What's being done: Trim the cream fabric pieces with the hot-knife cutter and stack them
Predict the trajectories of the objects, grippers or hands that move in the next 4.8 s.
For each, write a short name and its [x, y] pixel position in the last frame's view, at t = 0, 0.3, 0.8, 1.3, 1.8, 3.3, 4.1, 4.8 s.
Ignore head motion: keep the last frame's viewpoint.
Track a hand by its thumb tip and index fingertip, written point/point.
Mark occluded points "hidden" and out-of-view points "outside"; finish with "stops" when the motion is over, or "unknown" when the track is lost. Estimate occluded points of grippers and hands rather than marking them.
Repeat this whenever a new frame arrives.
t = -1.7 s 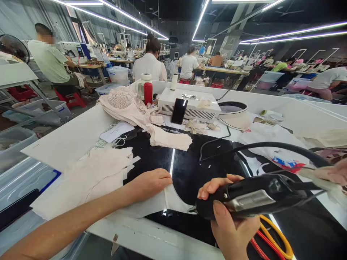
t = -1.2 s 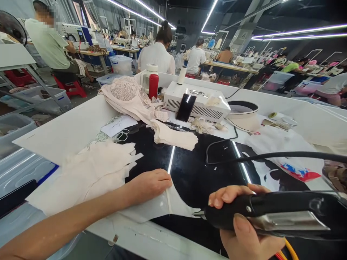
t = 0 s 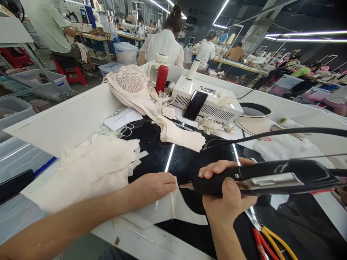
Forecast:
black hot-knife cutter: [260, 178] [261, 182] [287, 198] [270, 191] [265, 192] outside [312, 231] [276, 209]
cream fabric piece: [168, 207] [168, 207] [168, 208] [168, 208] [168, 208] [156, 196] stops
left hand: [171, 188]/[176, 190] [169, 187]/[177, 191] [174, 191]/[182, 193] [169, 196]/[174, 202] [168, 196]/[176, 201] [174, 212]/[184, 216] stops
right hand: [219, 171]/[239, 160] [220, 176]/[238, 164] [238, 186]/[257, 175] [226, 184]/[244, 171] [220, 183]/[239, 172] [269, 243]/[294, 221] [250, 214]/[270, 199] [229, 197]/[248, 185]

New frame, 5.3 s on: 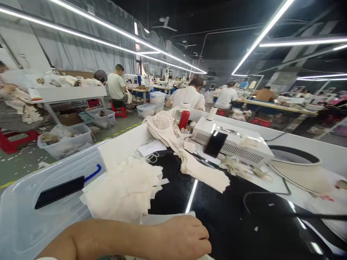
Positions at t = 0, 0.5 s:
cream fabric piece: [171, 219] [202, 205]
left hand: [200, 246]/[200, 252] [209, 177]/[212, 176]

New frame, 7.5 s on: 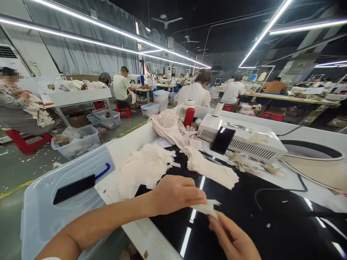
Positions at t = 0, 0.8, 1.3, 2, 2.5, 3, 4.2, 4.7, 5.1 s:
cream fabric piece: [206, 207] [201, 212] [205, 218] stops
left hand: [207, 204]/[203, 204] [201, 251]/[206, 237] outside/[213, 256] [215, 259]/outside [218, 259]/outside outside [210, 253]/outside stops
right hand: [207, 220]/[203, 218] [256, 254]/[230, 223] outside outside outside outside/[324, 259] outside outside outside

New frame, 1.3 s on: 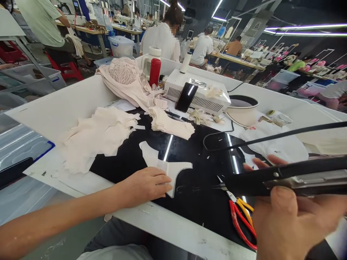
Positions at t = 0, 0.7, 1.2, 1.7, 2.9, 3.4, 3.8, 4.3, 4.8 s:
black hot-knife cutter: [296, 180] [260, 201] [247, 196] [243, 194] [231, 194] [227, 195] [227, 193] [225, 189] [226, 190]
left hand: [167, 193]/[170, 189] [171, 191]/[168, 195] [173, 190]/[169, 194] [175, 191]/[171, 194] [168, 188]/[173, 195] stops
right hand: [269, 175]/[312, 158] [224, 205]/[252, 172] [219, 200]/[244, 173] [213, 195]/[238, 172] [214, 196]/[237, 175] [215, 195]/[237, 175] [215, 194]/[237, 174] [214, 189]/[237, 170] [213, 185]/[236, 170]

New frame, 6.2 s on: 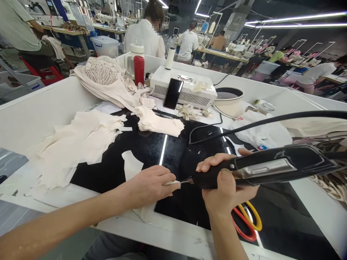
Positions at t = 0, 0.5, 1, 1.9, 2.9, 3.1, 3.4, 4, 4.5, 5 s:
black hot-knife cutter: [263, 168] [261, 168] [254, 165] [260, 178] [238, 161] [248, 168] [248, 165] [245, 174] [254, 181] [257, 193]
left hand: [172, 190]/[178, 186] [168, 191]/[175, 183] [169, 190]/[175, 182] [160, 181]/[167, 183] [159, 182]/[166, 183] [158, 181]/[165, 183] [158, 181]/[166, 183] [159, 181]/[165, 184] [157, 182]/[165, 184] [146, 186]/[161, 181]
right hand: [219, 165]/[242, 153] [215, 165]/[238, 152] [212, 163]/[233, 151] [211, 172]/[236, 158] [201, 161]/[221, 149] [210, 163]/[231, 151] [209, 163]/[229, 151] [203, 171]/[221, 157] [212, 174]/[232, 161] [208, 183]/[232, 168]

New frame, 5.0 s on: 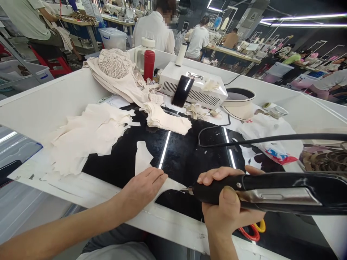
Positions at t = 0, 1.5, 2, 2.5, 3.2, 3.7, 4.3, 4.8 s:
black hot-knife cutter: [272, 193] [269, 211] [251, 181] [240, 168] [232, 176] [226, 168] [230, 165] [263, 204]
cream fabric piece: [155, 179] [153, 175] [153, 174] [155, 174] [153, 176] [153, 175] [154, 175] [165, 170]
left hand: [153, 179]/[166, 176] [166, 217]/[174, 187] [168, 219]/[174, 188] [167, 218]/[173, 189] [162, 218]/[169, 191] [163, 217]/[169, 191] [153, 195]/[161, 188] [163, 180]/[165, 176]
right hand: [220, 180]/[246, 167] [222, 196]/[250, 180] [209, 173]/[232, 159] [199, 164]/[221, 151] [201, 170]/[221, 156] [195, 163]/[214, 150] [197, 160]/[219, 148] [236, 196]/[257, 175]

